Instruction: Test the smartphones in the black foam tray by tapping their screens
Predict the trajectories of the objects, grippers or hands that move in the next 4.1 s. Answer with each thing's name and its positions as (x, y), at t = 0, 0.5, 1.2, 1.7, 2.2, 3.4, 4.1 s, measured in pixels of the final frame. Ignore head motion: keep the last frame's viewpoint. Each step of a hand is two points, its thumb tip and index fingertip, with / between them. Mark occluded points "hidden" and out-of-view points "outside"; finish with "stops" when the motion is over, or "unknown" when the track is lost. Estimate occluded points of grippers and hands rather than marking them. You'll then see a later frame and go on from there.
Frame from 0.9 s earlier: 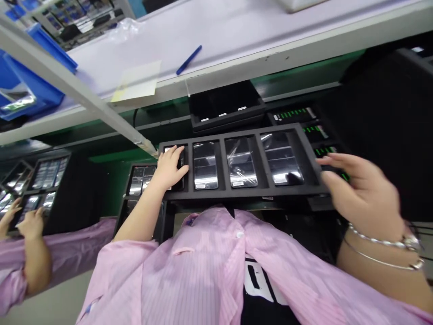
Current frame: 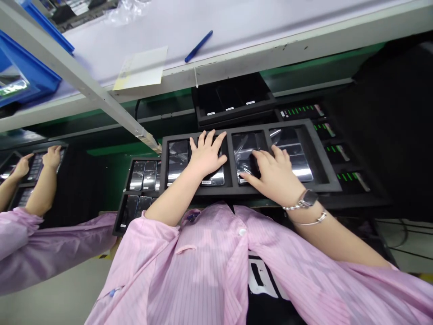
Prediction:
left hand: (222, 155)/(224, 132) (223, 156)/(221, 133) (212, 188)/(207, 171) (207, 163)/(191, 136) (210, 173)/(202, 157) (210, 170)/(202, 156) (186, 173)/(172, 160)
right hand: (245, 172)/(254, 152) (248, 174)/(254, 155) (259, 183)/(262, 170) (258, 164)/(262, 140) (246, 175)/(247, 159) (250, 175)/(251, 159) (283, 165)/(289, 150)

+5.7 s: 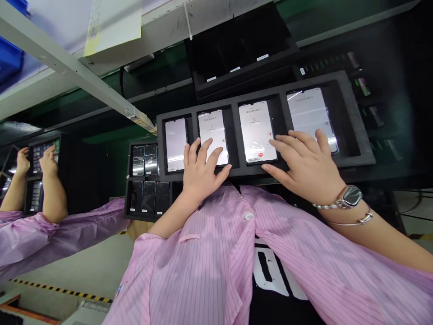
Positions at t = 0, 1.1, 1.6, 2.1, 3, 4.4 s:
blue pen: outside outside hidden hidden (390, 137) (246, 163)
blue pen cap: outside outside hidden hidden (205, 158) (175, 161)
left hand: (229, 165)/(222, 150) (187, 169)/(177, 157) (202, 181)/(180, 161) (245, 195)/(232, 163) (207, 162)/(210, 160) (176, 167)/(180, 163)
right hand: (268, 164)/(273, 141) outside unknown

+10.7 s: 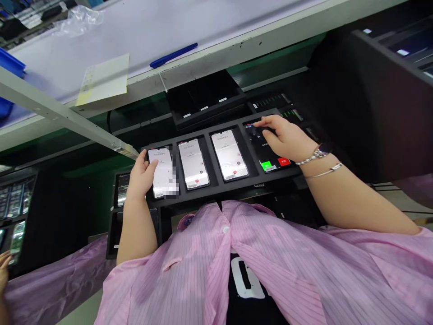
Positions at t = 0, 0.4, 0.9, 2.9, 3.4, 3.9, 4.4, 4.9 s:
smartphone in clear film: (194, 163) (194, 163) (194, 163) (194, 163) (185, 158) (173, 150) (200, 165) (200, 165)
smartphone in clear film: (229, 154) (229, 154) (229, 154) hidden (222, 146) (232, 150) (229, 158) (229, 158)
left hand: (156, 160)/(146, 150) (146, 157)/(142, 153) (148, 157)/(152, 153) (189, 153)/(178, 145) unknown
right hand: (264, 133)/(256, 125) (260, 132)/(249, 128) (267, 124)/(258, 119) unknown

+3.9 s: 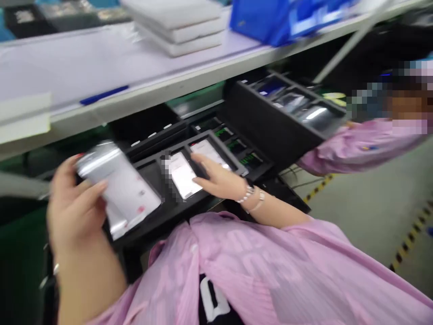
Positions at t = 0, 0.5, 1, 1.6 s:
smartphone in clear film: (122, 188) (158, 195) stops
left hand: (122, 180)/(98, 157) (154, 196)/(145, 179) (170, 214)/(163, 203) (145, 235)/(134, 222)
right hand: (192, 181)/(189, 157) (203, 200)/(194, 188) (233, 175)/(227, 170) (226, 182)/(222, 169)

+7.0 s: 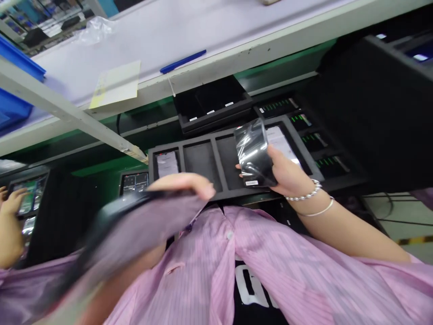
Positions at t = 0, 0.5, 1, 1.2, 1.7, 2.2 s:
smartphone in clear film: hidden hidden hidden (192, 159) (206, 167) (206, 167)
smartphone in clear film: (253, 153) (237, 158) (240, 160) stops
right hand: (263, 141)/(246, 151) (243, 154)/(235, 145) (306, 174)/(296, 166) (300, 176)/(290, 172) (258, 191)/(249, 186) (255, 192)/(250, 182)

